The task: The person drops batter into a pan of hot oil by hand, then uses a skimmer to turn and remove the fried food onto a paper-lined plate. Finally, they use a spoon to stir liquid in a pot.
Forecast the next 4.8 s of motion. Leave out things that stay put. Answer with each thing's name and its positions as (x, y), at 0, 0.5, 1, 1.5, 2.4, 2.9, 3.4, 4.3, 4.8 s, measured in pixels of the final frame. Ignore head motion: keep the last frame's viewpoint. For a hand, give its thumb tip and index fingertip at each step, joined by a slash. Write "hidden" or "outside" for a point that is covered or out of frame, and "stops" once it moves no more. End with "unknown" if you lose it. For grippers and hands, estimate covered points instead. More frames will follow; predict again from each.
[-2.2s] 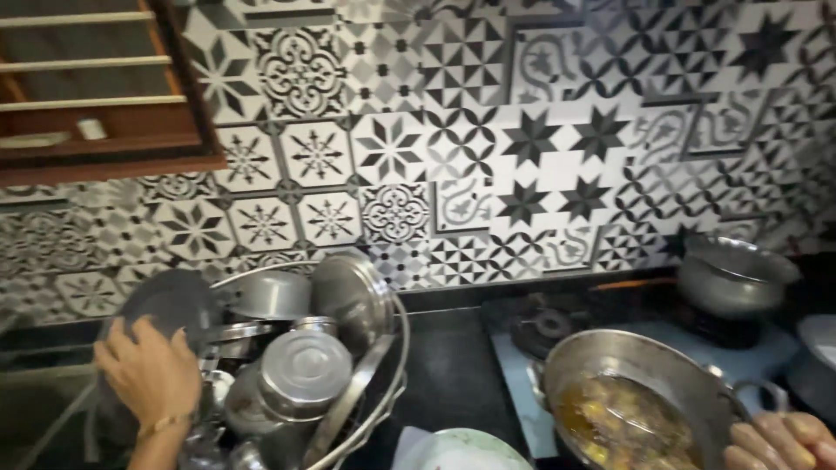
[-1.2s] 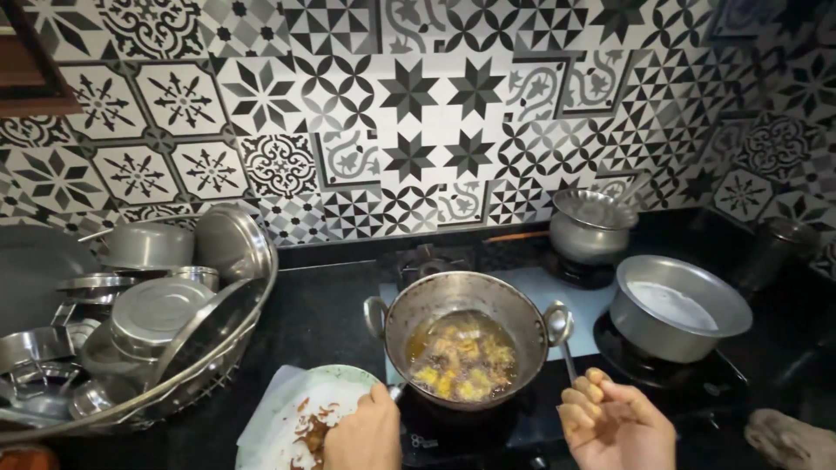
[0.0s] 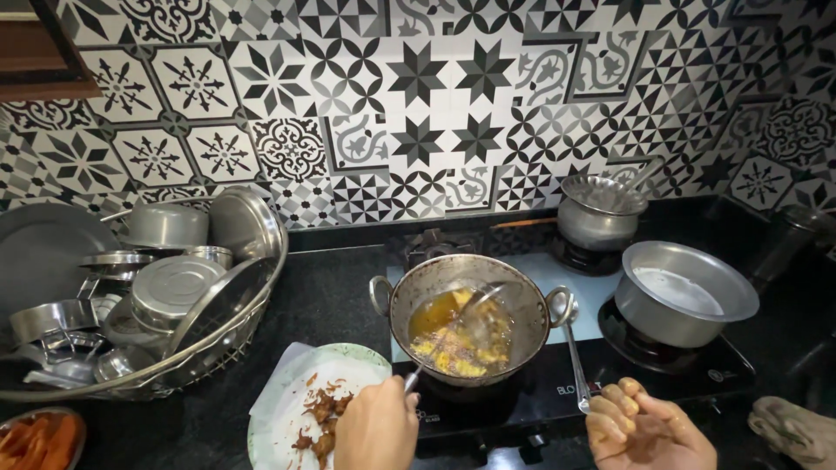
wire skimmer with steel handle: (447, 332) (413, 309) (405, 316) (437, 343) (469, 357) (437, 322) (410, 339) (444, 342) (427, 319)
left hand: (415, 397)/(401, 402) (386, 369)/(377, 378) (375, 391)/(366, 396) (399, 418)/(402, 417) (425, 448)/(406, 432) (402, 397)/(391, 396) (364, 418)/(355, 411) (378, 430)/(362, 415) (372, 395)/(357, 395)
right hand: (651, 395)/(639, 389) (654, 397)/(643, 391) (601, 379)/(590, 376) (610, 387)/(601, 385) (622, 387)/(612, 384) (617, 384)/(605, 380) (578, 390)/(572, 388) (590, 349)/(581, 349) (605, 344)/(598, 347)

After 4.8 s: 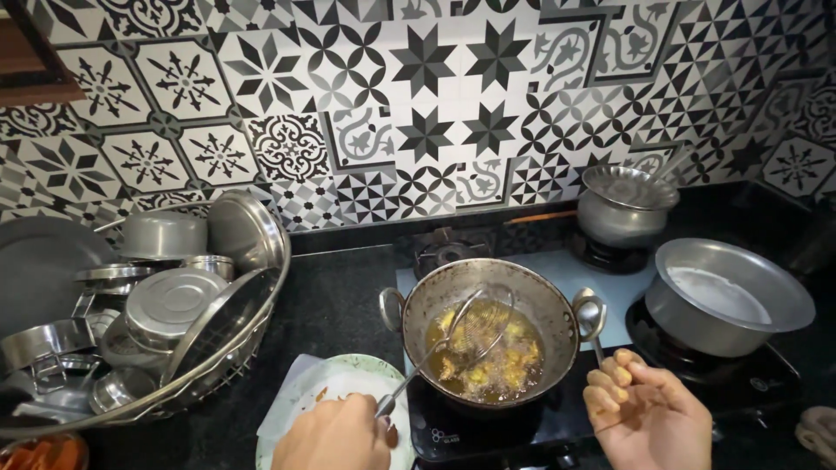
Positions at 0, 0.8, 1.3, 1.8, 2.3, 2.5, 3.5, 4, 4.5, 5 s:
wire skimmer with steel handle: (441, 343) (465, 363) (453, 327) (464, 316) (482, 349) (467, 336) (469, 337) (469, 345) (476, 342) (470, 330)
left hand: (382, 427)/(366, 425) (384, 419)/(373, 422) (385, 402)/(371, 407) (415, 374)/(401, 380) (406, 408)/(400, 401) (403, 406)/(394, 395) (411, 410)/(403, 400) (401, 396)/(390, 405) (401, 401)/(393, 417) (404, 402)/(398, 420)
right hand: (641, 365)/(633, 368) (663, 377)/(652, 374) (668, 379)/(655, 375) (683, 389)/(669, 384) (660, 381)/(644, 374) (654, 377)/(644, 375) (673, 383)/(658, 378) (680, 386)/(667, 381) (674, 382)/(659, 376) (672, 378)/(660, 377)

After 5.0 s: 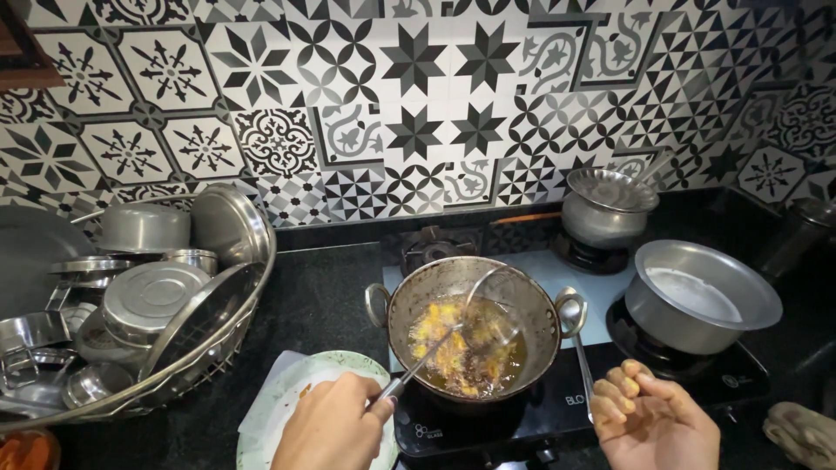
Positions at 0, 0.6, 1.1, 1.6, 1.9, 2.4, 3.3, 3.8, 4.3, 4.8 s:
wire skimmer with steel handle: (455, 329) (437, 325) (411, 324) (440, 363) (456, 346) (449, 308) (447, 344) (454, 341) (441, 378) (455, 334)
left hand: (388, 401)/(381, 419) (375, 394)/(372, 397) (363, 399)/(349, 409) (352, 434)/(347, 426) (390, 409)/(384, 424) (388, 378)/(384, 380) (375, 390)/(367, 401) (374, 399)/(369, 423) (356, 439)/(353, 441) (385, 402)/(380, 406)
right hand: (650, 376)/(639, 375) (650, 379)/(637, 375) (644, 380)/(632, 376) (644, 381)/(631, 375) (662, 388)/(645, 380) (673, 389)/(660, 384) (662, 382)/(647, 375) (658, 381)/(643, 375) (650, 380)/(637, 376) (659, 386)/(645, 379)

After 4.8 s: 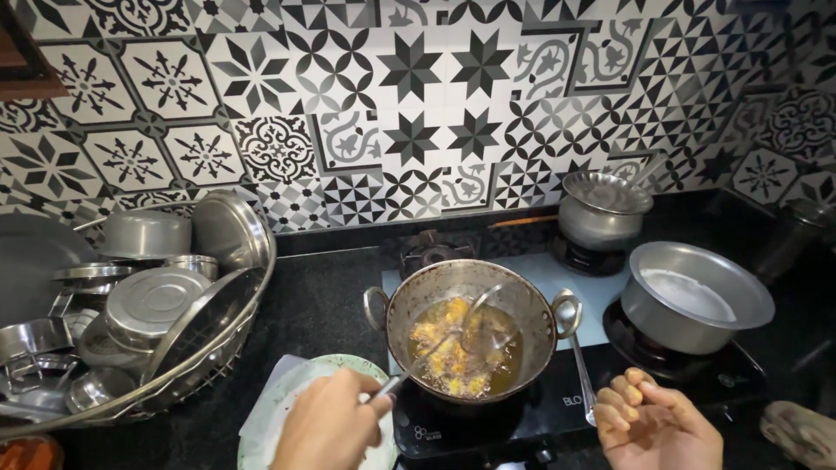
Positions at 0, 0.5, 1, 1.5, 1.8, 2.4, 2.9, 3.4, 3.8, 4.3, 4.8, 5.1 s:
wire skimmer with steel handle: (452, 334) (423, 348) (419, 351) (435, 361) (440, 358) (445, 366) (430, 333) (430, 349) (426, 357) (444, 350) (439, 353) (445, 351)
left hand: (383, 401)/(378, 405) (339, 398)/(330, 399) (331, 397)/(324, 410) (339, 404)/(328, 424) (344, 404)/(330, 427) (357, 414)/(341, 440) (349, 391)/(348, 401) (352, 398)/(344, 405) (339, 397)/(329, 411) (349, 397)/(336, 411) (356, 404)/(342, 405) (358, 406)/(345, 408)
right hand: (652, 385)/(638, 378) (623, 376)/(611, 375) (620, 375)/(607, 371) (620, 372)/(610, 372) (622, 373)/(614, 373) (625, 377)/(614, 374) (627, 377)/(617, 375) stops

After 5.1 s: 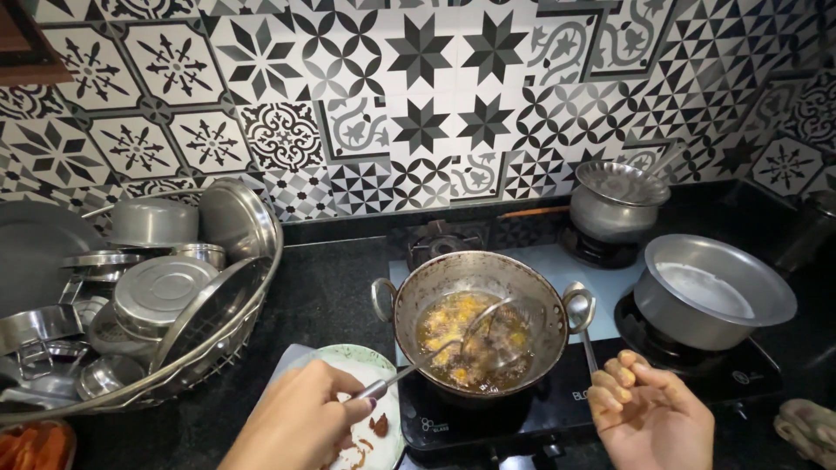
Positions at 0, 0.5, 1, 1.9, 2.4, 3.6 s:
wire skimmer with steel handle: (456, 343) (443, 339) (417, 310) (432, 353) (443, 360) (450, 347)
left hand: (367, 397)/(354, 399) (361, 397)/(347, 405) (358, 389)/(347, 378) (360, 433)/(351, 417) (354, 437)/(350, 424) (385, 407)/(371, 419)

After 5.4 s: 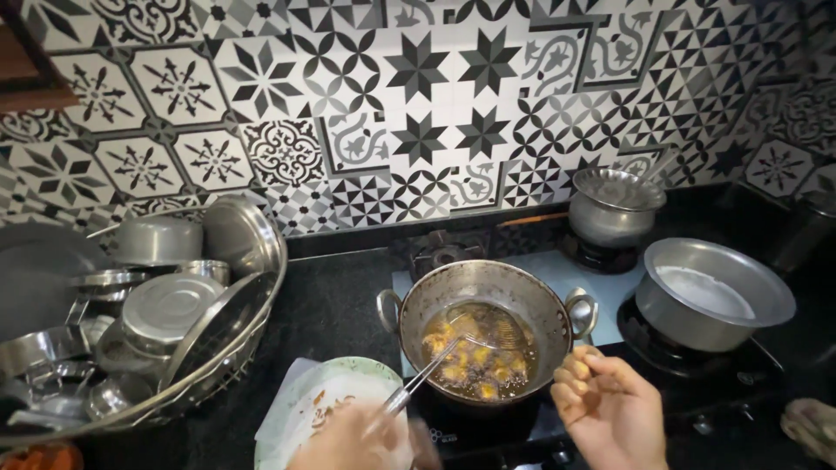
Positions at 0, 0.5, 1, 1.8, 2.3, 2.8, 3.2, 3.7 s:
wire skimmer with steel handle: hidden (444, 368) (444, 368) (421, 321) (448, 365) (454, 341) (423, 320) (421, 329)
right hand: (598, 359)/(591, 362) (582, 352)/(568, 347) (561, 318)/(548, 312) (575, 360)/(563, 350) (601, 336)/(591, 331) (614, 319)/(603, 313) (617, 313)/(606, 307) (603, 311)/(591, 305)

